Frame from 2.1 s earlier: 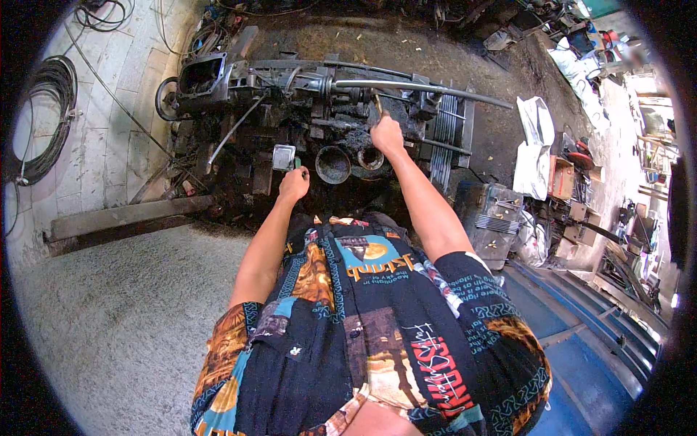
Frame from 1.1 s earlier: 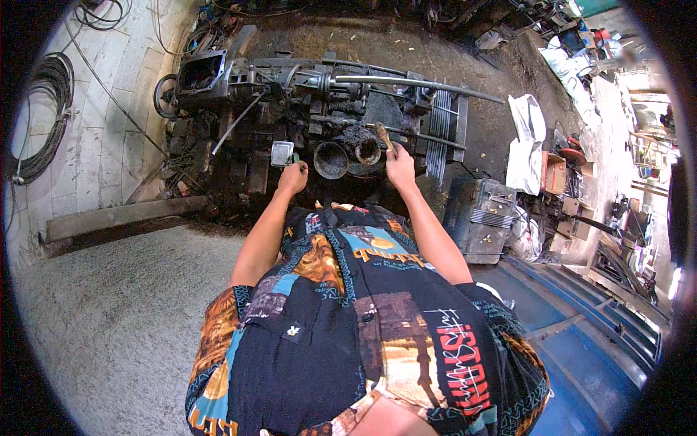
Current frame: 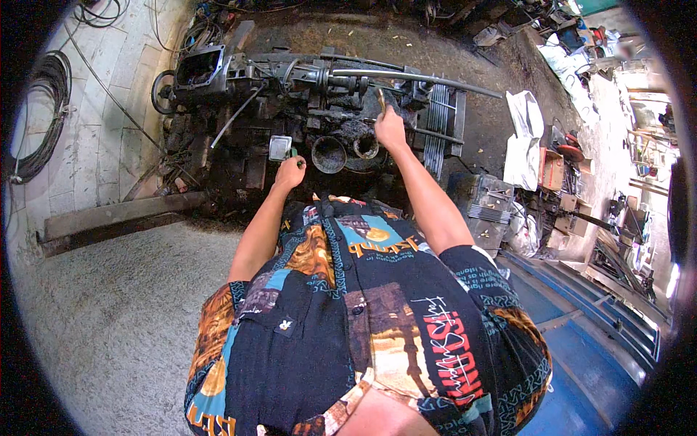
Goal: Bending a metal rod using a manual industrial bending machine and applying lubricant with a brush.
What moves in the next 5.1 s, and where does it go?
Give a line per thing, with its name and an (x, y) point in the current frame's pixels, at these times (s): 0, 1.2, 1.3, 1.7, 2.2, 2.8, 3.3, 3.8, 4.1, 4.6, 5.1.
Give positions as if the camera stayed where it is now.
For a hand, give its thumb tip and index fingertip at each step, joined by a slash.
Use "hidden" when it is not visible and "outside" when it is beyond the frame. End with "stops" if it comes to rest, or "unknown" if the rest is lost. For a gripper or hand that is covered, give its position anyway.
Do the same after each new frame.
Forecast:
red-handled brush: (383, 104) (373, 129) (374, 129) (376, 118) (372, 91) (372, 117) (381, 102) (374, 111) (376, 96) (377, 119) (368, 125)
right hand: (382, 113)/(385, 108) (374, 139)/(376, 134) (374, 139)/(376, 134) (375, 127)/(378, 123) (371, 109)/(376, 101) (373, 129)/(376, 121) (379, 114)/(383, 106) (370, 123)/(377, 114) (375, 114)/(379, 106) (376, 131)/(381, 120) (370, 133)/(373, 129)

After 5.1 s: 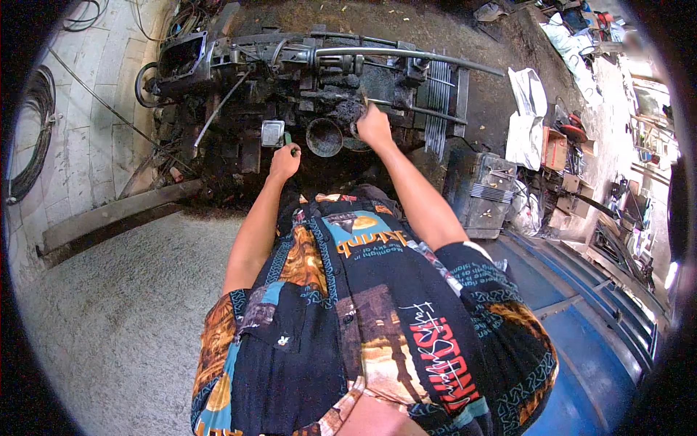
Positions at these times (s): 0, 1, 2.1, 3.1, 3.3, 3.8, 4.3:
red-handled brush: (365, 105) (338, 142) stops
right hand: (367, 114)/(370, 109) (354, 131)/(363, 123) (397, 42)/(409, 46) stops

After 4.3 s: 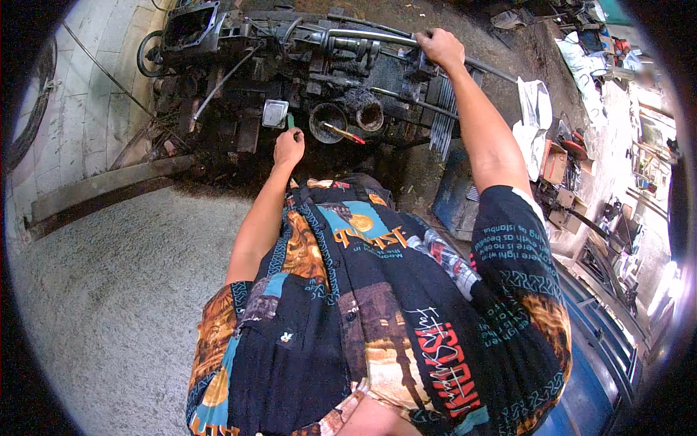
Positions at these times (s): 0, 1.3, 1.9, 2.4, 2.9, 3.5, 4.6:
long thick metal rod: (427, 45) (425, 44) (425, 44) (422, 42) (424, 43) (421, 43) (411, 43)
left hand: (300, 133)/(298, 132) (299, 134)/(298, 132) (299, 134)/(297, 133) (298, 134)/(296, 133) (299, 134)/(297, 132) (298, 133)/(296, 132) (292, 144)/(289, 146)

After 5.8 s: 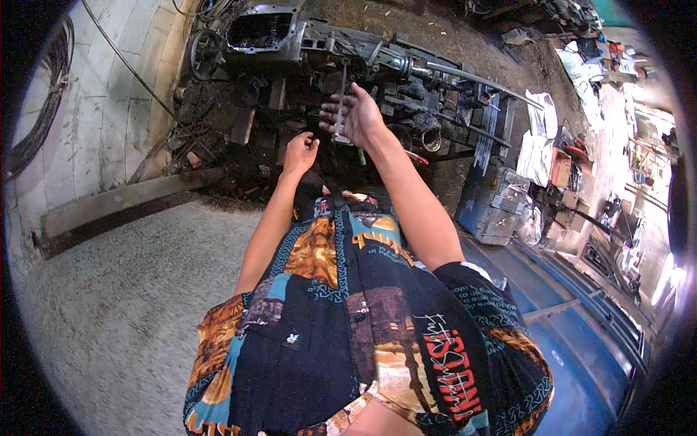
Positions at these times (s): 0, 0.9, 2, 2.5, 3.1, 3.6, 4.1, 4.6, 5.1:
thin metal bar: (342, 100) (341, 71) (267, 62) (268, 64) (254, 61) (281, 51) (305, 20) (317, 17) (314, 14)
dark gray rag: hidden (281, 107) (225, 54) (234, 40) (234, 46) (233, 42) (226, 40) stops
dark metal handwheel: (205, 54) (205, 54) (205, 54) (224, 41) (230, 49) (228, 51) stops
left hand: (320, 140)/(314, 134) (285, 112)/(277, 102) (217, 60)/(209, 49) (236, 43)/(226, 36) (240, 42)/(229, 46) (239, 39)/(229, 44) (232, 45)/(217, 48) (228, 46)/(216, 52) (229, 50)/(216, 56)
right hand: (356, 85)/(336, 97) (342, 79)/(334, 94) (303, 95)/(300, 102) (304, 100)/(301, 104) (289, 78)/(284, 79) (326, 75)/(335, 91) (357, 34)/(365, 32) (366, 41)/(370, 40) (363, 37)/(378, 39)

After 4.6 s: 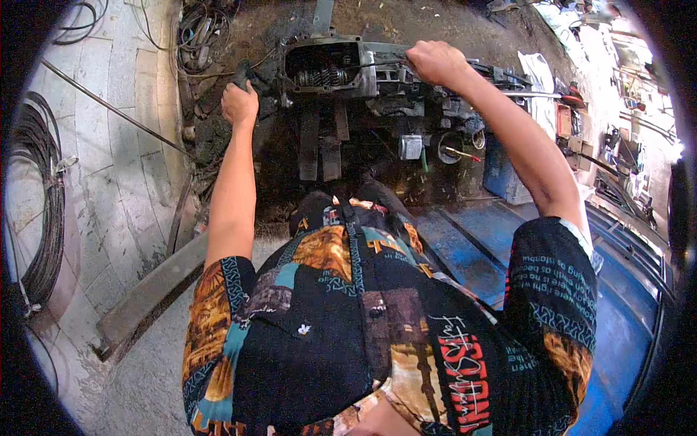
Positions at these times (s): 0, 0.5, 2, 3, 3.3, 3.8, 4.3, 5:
thin metal bar: (399, 62) (405, 65) (439, 153) (446, 140) (257, 146) stops
dark gray rag: (242, 76) (247, 79) (277, 111) (323, 151) (315, 140) (315, 118) (316, 122) hidden
left hand: (249, 82)/(235, 90) (254, 87)/(238, 95) (282, 111)/(261, 109) (329, 148)/(302, 146) (319, 135)/(298, 138) (323, 125)/(296, 119) (326, 135)/(319, 116) (368, 150)/(369, 132)
right hand: (418, 68)/(418, 65) (421, 68)/(431, 67) (422, 147)/(415, 152) (427, 119)/(418, 127) (375, 156)/(371, 156) (367, 161)/(368, 159) (365, 159)/(369, 152) (400, 161)/(403, 154)

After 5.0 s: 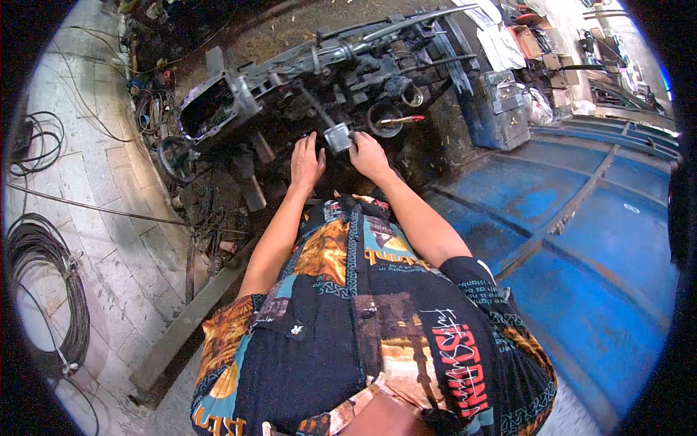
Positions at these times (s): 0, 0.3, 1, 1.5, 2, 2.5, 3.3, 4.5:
green switch lever: (386, 137) (386, 137) (295, 166) (283, 165) stops
long thick metal rod: (419, 19) (419, 19) (334, 33) (326, 36) (328, 31) stops
left hand: (320, 150)/(313, 133) (311, 156)/(301, 141) (302, 164)/(299, 169) (289, 161)/(286, 162) (292, 163)/(284, 160) stops
right hand: (352, 146)/(353, 139) (331, 140)/(330, 133) (302, 66)/(298, 43) (301, 70)/(291, 46) (331, 42)/(324, 26) (337, 37)/(330, 23) (331, 36)/(325, 25) (320, 49)/(316, 29)

